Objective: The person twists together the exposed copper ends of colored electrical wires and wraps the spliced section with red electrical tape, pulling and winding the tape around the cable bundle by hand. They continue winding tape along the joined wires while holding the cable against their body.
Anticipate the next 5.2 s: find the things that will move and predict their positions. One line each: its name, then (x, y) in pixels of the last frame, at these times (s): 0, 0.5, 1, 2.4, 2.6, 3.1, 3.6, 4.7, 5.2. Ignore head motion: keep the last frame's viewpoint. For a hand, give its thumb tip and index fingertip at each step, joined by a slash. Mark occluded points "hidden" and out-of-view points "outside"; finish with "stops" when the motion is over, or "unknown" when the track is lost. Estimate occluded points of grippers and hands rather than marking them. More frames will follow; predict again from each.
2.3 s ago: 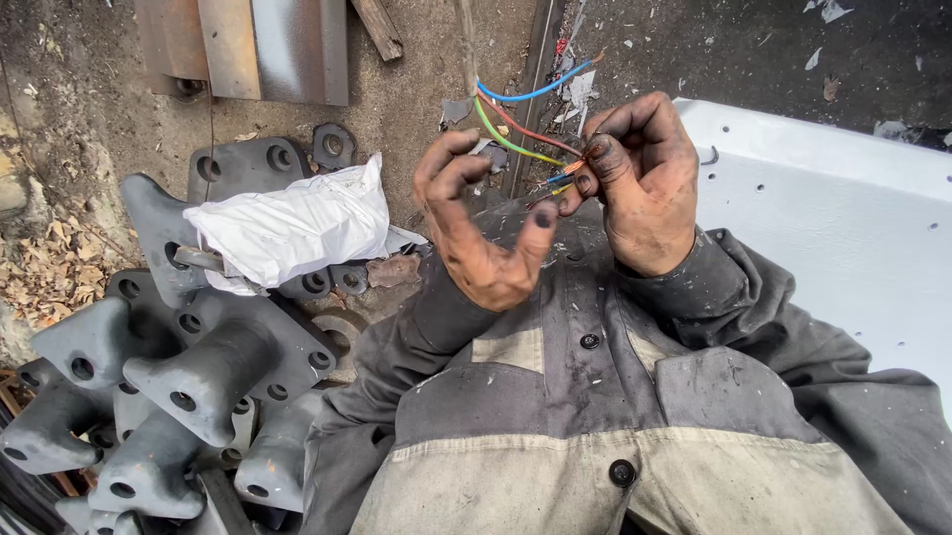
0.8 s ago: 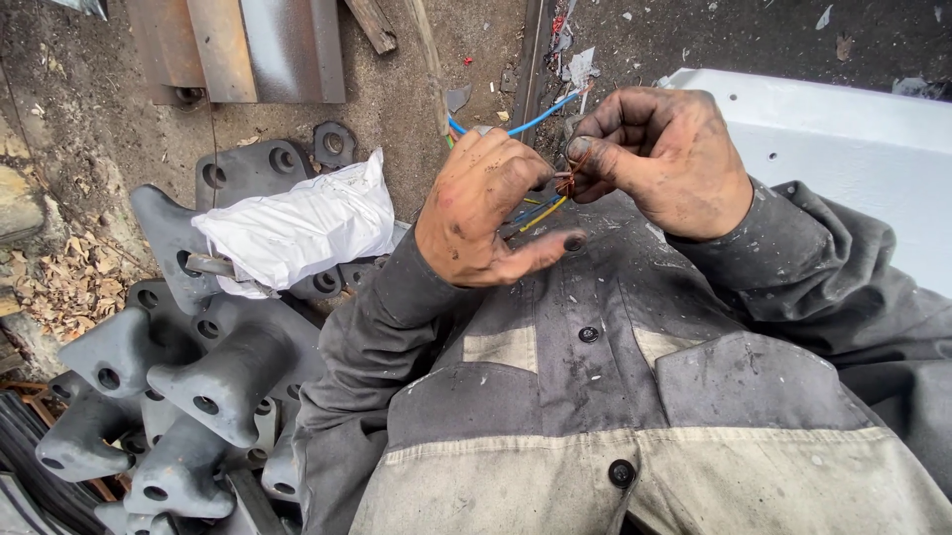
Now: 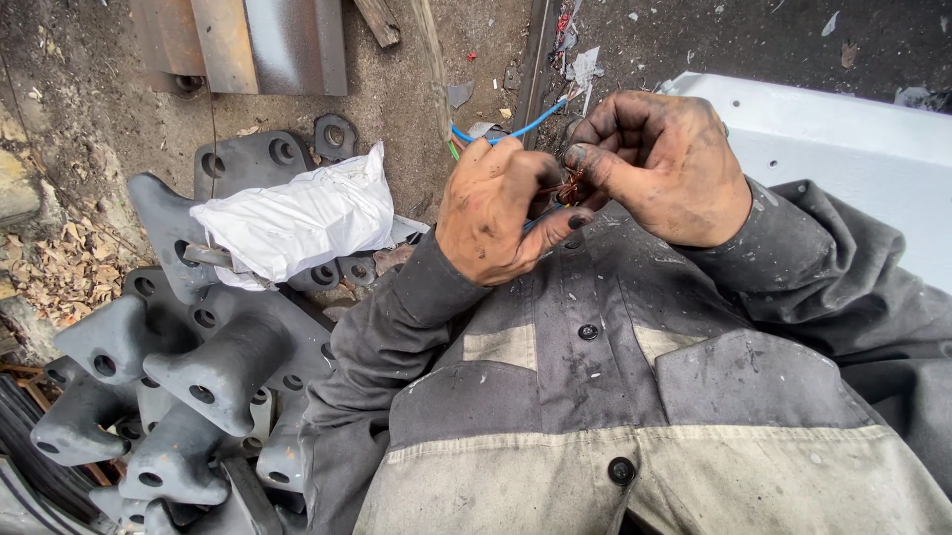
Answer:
thick gray cable with blue, brown and green-yellow wires: (449, 131) (451, 124) (436, 135) (435, 138) (436, 133) (462, 92) (463, 79) (447, 80) (436, 83)
thin gray cable with stripped colored wires: (565, 190) (565, 189) (562, 176) (541, 194) (525, 178) (570, 153) (561, 161) (554, 205) (544, 214)
left hand: (590, 215)/(560, 176) (586, 208)/(555, 188) (553, 191)/(563, 171) (530, 183)/(530, 147) (522, 198)/(502, 187) (555, 171)/(564, 140) (578, 176)/(559, 115) (557, 207)/(561, 196) (542, 213)/(555, 197)
right hand: (588, 159)/(587, 153) (582, 167)/(585, 160) (584, 159)/(590, 148) (581, 178)/(564, 173) (582, 161)/(570, 152) (585, 130)/(591, 120) (592, 148)/(595, 138) (595, 222)/(599, 167) (597, 207)/(603, 217)

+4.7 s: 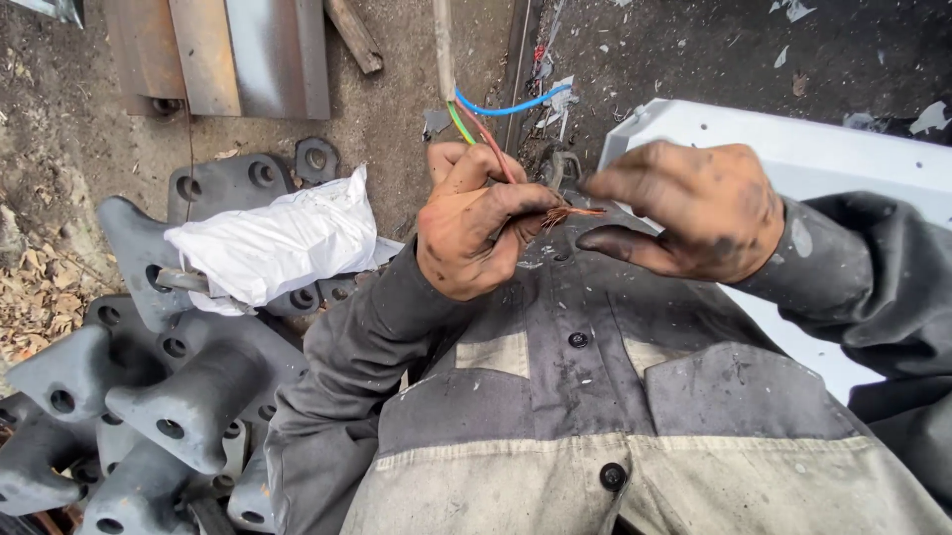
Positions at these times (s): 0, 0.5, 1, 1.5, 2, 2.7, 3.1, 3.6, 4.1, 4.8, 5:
thick gray cable with blue, brown and green-yellow wires: (449, 97) (439, 99) (438, 97) (459, 99) (469, 96) (453, 100) (438, 98) (427, 93) (395, 102) (429, 71) (432, 63)
thin gray cable with stripped colored wires: (550, 214) (541, 222) (549, 218) (563, 222) (565, 213) (559, 212) (556, 213) (529, 207) (500, 185) (523, 215) (515, 207)
left hand: (553, 216)/(557, 204) (540, 220)/(552, 204) (551, 217)/(555, 198) (562, 227)/(563, 203) (561, 225)/(563, 189) (556, 228)/(559, 195) (547, 207)/(477, 151) (522, 186)/(531, 195) (491, 179)/(485, 188) (468, 170)/(506, 188) (512, 183)/(502, 158)
right hand: (589, 231)/(591, 179) (590, 216)/(596, 226) (594, 182)/(600, 237) (593, 198)/(607, 235) (580, 219)/(601, 206) (579, 217)/(596, 205) (579, 181)/(588, 171) (534, 202)/(549, 186) (504, 168)/(508, 174) (522, 161)/(523, 176) (518, 160)/(520, 174)

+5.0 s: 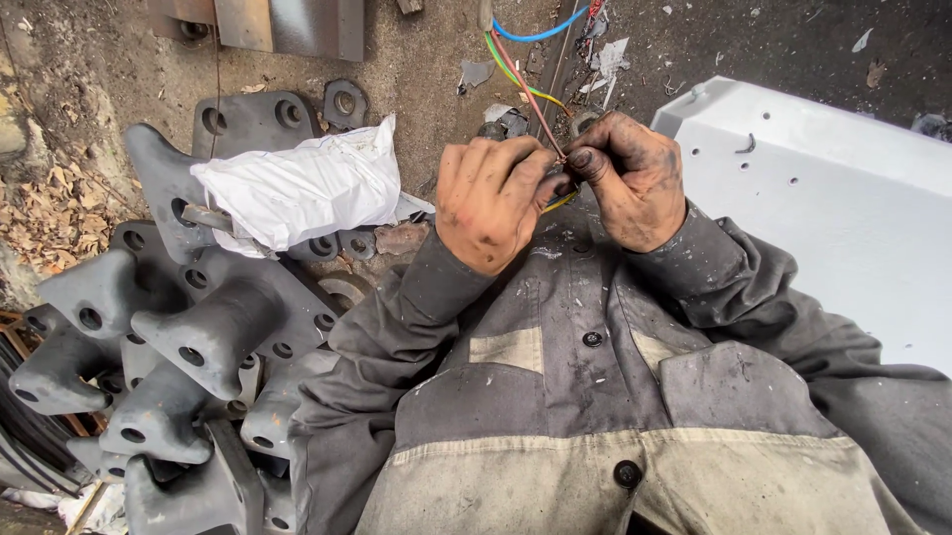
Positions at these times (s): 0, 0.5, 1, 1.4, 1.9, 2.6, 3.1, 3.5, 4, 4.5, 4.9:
thick gray cable with blue, brown and green-yellow wires: (488, 28) (503, 61) (498, 61) (517, 43) (503, 46) (532, 17) (571, 11) (598, 39) (570, 38) (560, 59) (557, 71)
thin gray cable with stripped colored wires: (559, 204) (580, 232) (577, 226) (596, 235) (596, 242) (610, 194) (645, 171) (654, 194) (630, 210) (616, 224) (617, 221)
left hand: (561, 178)/(554, 149) (555, 180)/(565, 205) (577, 188)/(574, 203) (578, 198)/(569, 159) (567, 185)/(567, 187) (612, 202)/(601, 109) (637, 189)/(652, 143) (641, 207)/(663, 149) (646, 189)/(654, 171) (618, 193)/(621, 192) (609, 203)/(617, 188)
right hand: (570, 151)/(569, 165) (583, 178)/(571, 175) (596, 173)/(582, 175) (608, 164)/(593, 174) (603, 162)/(592, 179) (620, 159)/(610, 158) (656, 166)/(670, 149) (670, 187)/(678, 177) (706, 173)/(690, 184) (640, 215)/(640, 202) (634, 182)/(639, 227)

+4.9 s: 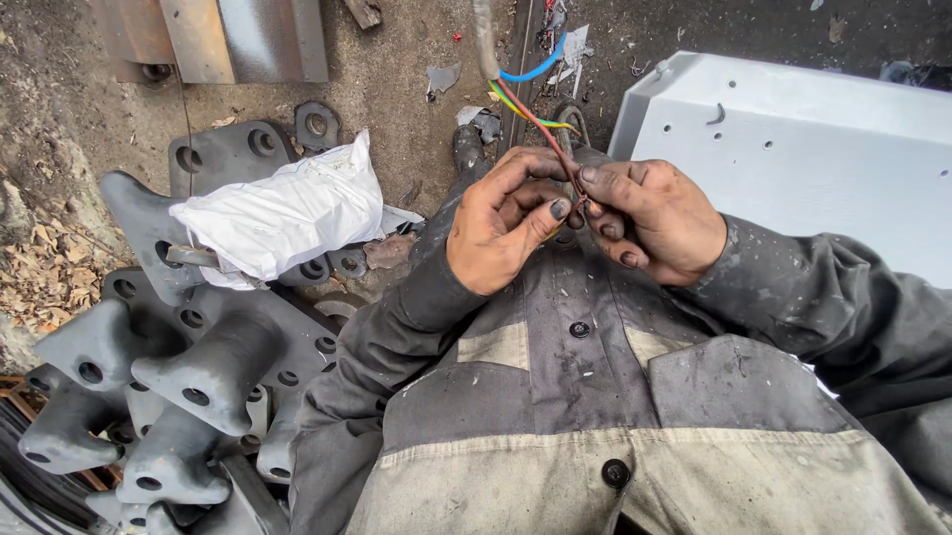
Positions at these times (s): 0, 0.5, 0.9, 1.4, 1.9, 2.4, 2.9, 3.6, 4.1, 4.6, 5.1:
thick gray cable with blue, brown and green-yellow wires: (492, 76) (480, 78) (481, 91) (443, 73) (494, 81) (482, 54) (485, 60) (478, 56) (463, 63) (452, 75) (467, 91)
thin gray cable with stripped colored wires: (576, 213) (563, 213) (548, 221) (524, 223) (558, 211) (566, 151) (586, 124) (609, 121) (592, 123) (595, 130) (578, 134)
left hand: (563, 196)/(570, 180) (561, 203)/(563, 192) (551, 216)/(550, 203) (532, 200)/(533, 173) (556, 200)/(550, 166) (561, 191)/(559, 157) (581, 185)/(586, 156) (588, 178)/(597, 163) (584, 205)/(576, 167) (583, 194)/(572, 179) (572, 189)/(570, 181)
right hand: (587, 172)/(600, 215) (583, 204)/(580, 195) (570, 202)/(573, 197) (555, 198)/(543, 163) (566, 168)/(572, 208) (596, 184)/(575, 171) (587, 182)/(581, 189) (597, 193)/(606, 172) (601, 190)/(601, 170) (594, 202)/(597, 197) (570, 204)/(589, 211)

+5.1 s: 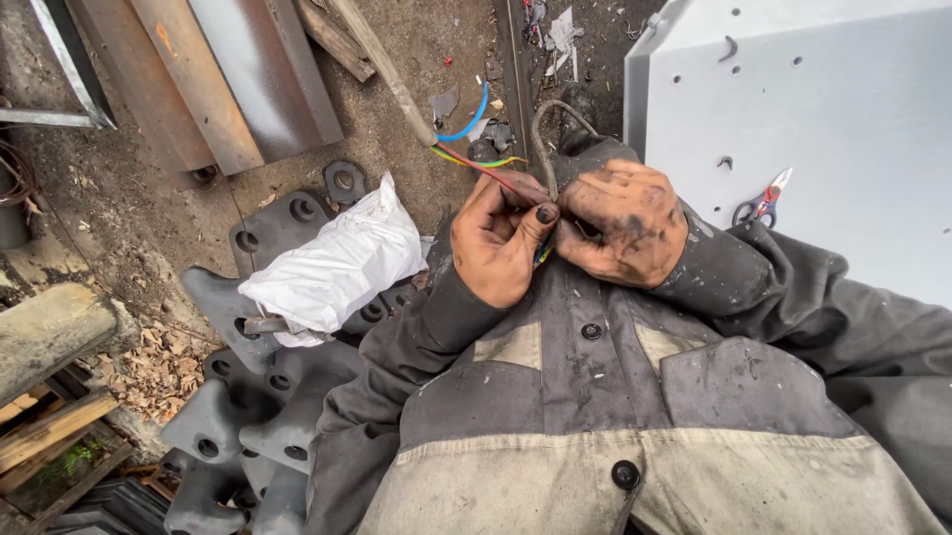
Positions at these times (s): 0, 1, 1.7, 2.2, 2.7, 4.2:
thick gray cable with blue, brown and green-yellow wires: (431, 141) (445, 61) outside (475, 5) outside (353, 152)
thin gray cable with stripped colored wires: (541, 152) (572, 115) (682, 62) (662, 51) (614, 13) (451, 251)
roll of red electrical tape: hidden hidden (897, 244) (897, 244) (788, 276) (280, 176)
left hand: (549, 202)/(548, 194) (549, 170)/(559, 187) (539, 94)/(543, 115) (534, 81)/(539, 76) (548, 108)/(536, 74) (385, 215)/(388, 192)
right hand: (549, 217)/(570, 219) (545, 210)/(571, 180) (593, 175)/(597, 139) (772, 279)/(785, 275) (732, 309)/(749, 319) (371, 175)/(374, 169)

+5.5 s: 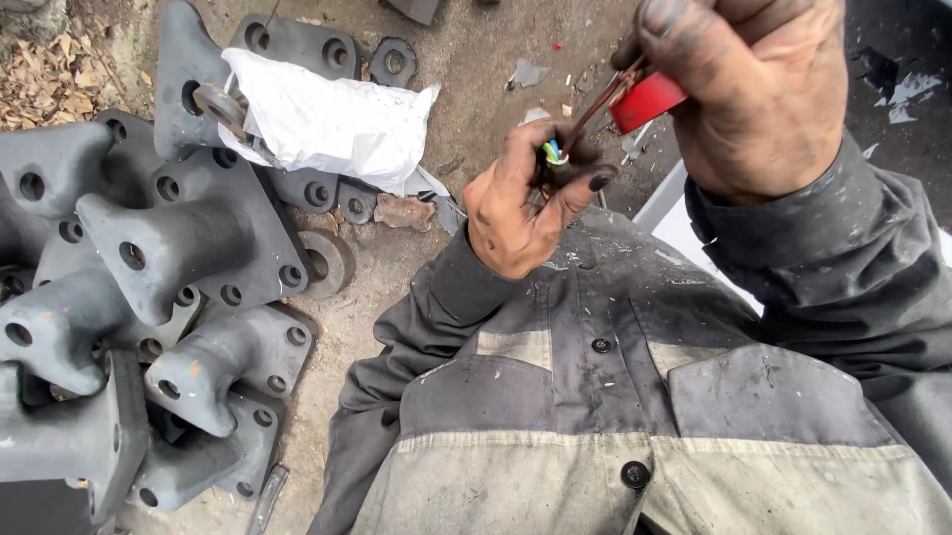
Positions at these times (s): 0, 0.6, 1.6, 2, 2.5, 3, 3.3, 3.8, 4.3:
thick gray cable with blue, brown and green-yellow wires: (622, 77) (582, 64) (635, 85) (648, 87) (598, 82) (565, 85) (602, 88) (605, 88) (604, 96)
thin gray cable with stripped colored wires: (556, 163) (543, 194) (553, 227) (558, 222) (539, 207) (517, 211) (531, 210) (541, 216) (538, 206)
roll of red electrical tape: (649, 98) (659, 169) (605, 205) (597, 217) (582, 192) (587, 186) (570, 190) (563, 190) (556, 189)
left hand: (604, 181)/(568, 126) (592, 208)/(580, 174) (557, 228)/(571, 176) (569, 229)/(577, 187) (554, 204)/(551, 170) (527, 229)/(507, 185) (560, 231)/(524, 188) (559, 236)/(537, 204) (561, 238)/(563, 207)
right hand: (655, 28)/(650, 26) (743, 135)/(698, 82) (628, 234)/(621, 220) (656, 220)/(658, 238) (590, 265)/(600, 222) (607, 223)/(622, 212) (589, 222)/(616, 217) (581, 207)/(608, 213) (579, 218)/(612, 216)

